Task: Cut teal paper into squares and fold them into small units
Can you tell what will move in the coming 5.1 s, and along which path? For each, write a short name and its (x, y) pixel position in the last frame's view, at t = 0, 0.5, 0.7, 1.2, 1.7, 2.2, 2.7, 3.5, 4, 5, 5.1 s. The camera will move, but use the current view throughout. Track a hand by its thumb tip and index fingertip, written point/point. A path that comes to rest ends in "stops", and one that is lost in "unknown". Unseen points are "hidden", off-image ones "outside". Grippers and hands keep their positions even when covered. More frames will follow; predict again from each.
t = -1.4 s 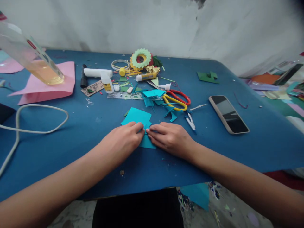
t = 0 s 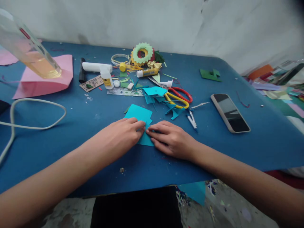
left hand: (137, 136)/(139, 139) (143, 135)/(143, 135) (143, 135)/(142, 136) (141, 135)/(142, 135) (140, 136)/(143, 135) (140, 137)/(145, 135) (140, 136)/(146, 134) (139, 138)/(143, 137) (140, 136)/(141, 136) (133, 136)/(144, 135) (131, 138)/(144, 134)
right hand: (152, 140)/(145, 134) (151, 139)/(146, 134) (151, 140)/(146, 134) (149, 145)/(146, 133) (148, 147)/(146, 134) (150, 145)/(145, 133) (149, 145)/(146, 134) (149, 148)/(146, 134) (147, 152)/(146, 135) (149, 134)/(148, 127) (147, 133)/(150, 130)

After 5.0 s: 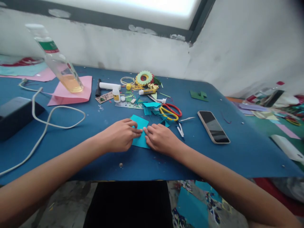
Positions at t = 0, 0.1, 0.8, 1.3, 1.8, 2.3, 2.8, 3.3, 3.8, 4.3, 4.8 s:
small folded teal paper: (141, 139) (140, 140) (139, 140) (143, 136) stops
left hand: (133, 138)/(142, 138) (131, 139)/(141, 138) (132, 146)/(136, 139) (141, 142)/(141, 140) (139, 136)/(144, 136) (139, 135)/(142, 137) (136, 144)/(140, 140) (135, 147)/(137, 147) (138, 141)/(140, 140) (142, 138)/(143, 138) (141, 139)/(140, 139)
right hand: (145, 137)/(145, 132) (143, 137)/(146, 136) (144, 141)/(143, 129) (148, 144)/(145, 138) (148, 134)/(150, 137) (147, 133)/(150, 135) (149, 134)/(154, 134) (152, 137)/(144, 140) (158, 133)/(154, 139) (146, 139)/(145, 137) (147, 139)/(146, 136)

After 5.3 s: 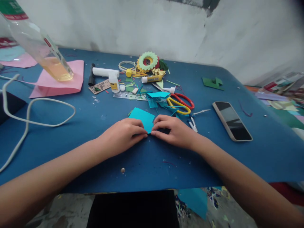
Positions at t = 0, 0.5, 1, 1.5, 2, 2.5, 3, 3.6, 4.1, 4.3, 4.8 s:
small folded teal paper: (149, 130) (148, 131) (148, 131) (147, 132) (146, 132) (149, 136) (151, 139) (149, 137) (148, 137) (148, 136) (149, 131)
left hand: (146, 136)/(148, 137) (146, 133)/(143, 133) (145, 133)/(143, 132) (135, 146)/(144, 139) (140, 134)/(144, 136) (145, 141)/(149, 141) (148, 145)/(148, 148) (147, 141)/(143, 139) (142, 141)/(142, 140) (144, 140)/(144, 137) (144, 136)/(145, 137)
right hand: (152, 133)/(151, 135) (151, 132)/(155, 134) (151, 133)/(156, 133) (153, 132)/(159, 130) (158, 132)/(148, 134) (156, 138)/(152, 139) (157, 142)/(154, 143) (153, 136)/(150, 133) (152, 138)/(157, 137) (150, 142)/(153, 134) (151, 137)/(154, 132)

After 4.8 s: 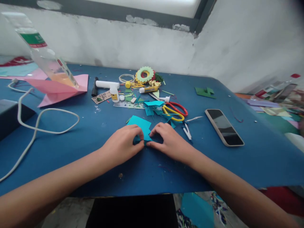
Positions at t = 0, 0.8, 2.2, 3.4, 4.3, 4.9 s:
small folded teal paper: (146, 137) (147, 135) (143, 150) (149, 147) (143, 150) (145, 142)
left hand: (141, 141)/(142, 142) (142, 136)/(146, 135) (137, 150)/(144, 154) (143, 157)/(146, 158) (139, 149)/(134, 143) (140, 140)/(140, 140)
right hand: (147, 143)/(151, 138) (152, 136)/(151, 136) (151, 148)/(150, 149) (150, 147)/(148, 144) (150, 144)/(147, 145) (149, 141)/(150, 138)

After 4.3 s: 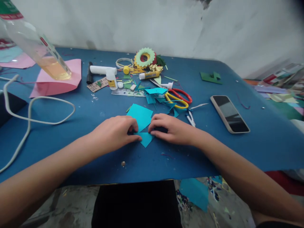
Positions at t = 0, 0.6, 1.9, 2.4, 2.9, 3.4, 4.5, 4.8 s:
small folded teal paper: (145, 139) (147, 130) (148, 134) (148, 133) (149, 134) (150, 137) stops
left hand: (140, 138)/(136, 132) (142, 128)/(142, 129) (140, 132)/(142, 134) (143, 133)/(145, 129) (144, 132)/(146, 128) (149, 133)/(149, 133) (138, 145)/(142, 141) (142, 134)/(146, 136)
right hand: (152, 133)/(149, 134) (151, 130)/(152, 127) (152, 131)/(152, 130) (154, 130)/(153, 129) (154, 130)/(150, 128) (155, 131)/(151, 132) (164, 134)/(159, 133) (161, 135)/(159, 133)

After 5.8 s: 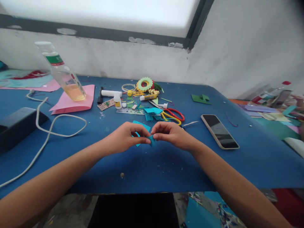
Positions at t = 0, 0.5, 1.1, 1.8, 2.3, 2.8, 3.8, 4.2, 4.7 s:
small folded teal paper: (151, 140) (152, 138) (150, 135) (152, 129) (152, 129) (152, 128) (150, 132) (151, 130) (150, 129)
left hand: (152, 142)/(150, 142) (155, 142)/(151, 140) (157, 145)/(151, 134) (152, 132)/(153, 128) (152, 132)/(150, 128) (152, 129)/(148, 130) (156, 136)/(151, 129) (154, 135)/(151, 134) (149, 132)/(151, 129)
right hand: (151, 139)/(152, 136) (154, 137)/(155, 134) (151, 138)/(154, 136) (154, 131)/(152, 132) (154, 130)/(151, 130) (154, 134)/(151, 127) (154, 132)/(156, 141) (155, 130)/(155, 138) (152, 129)/(151, 130)

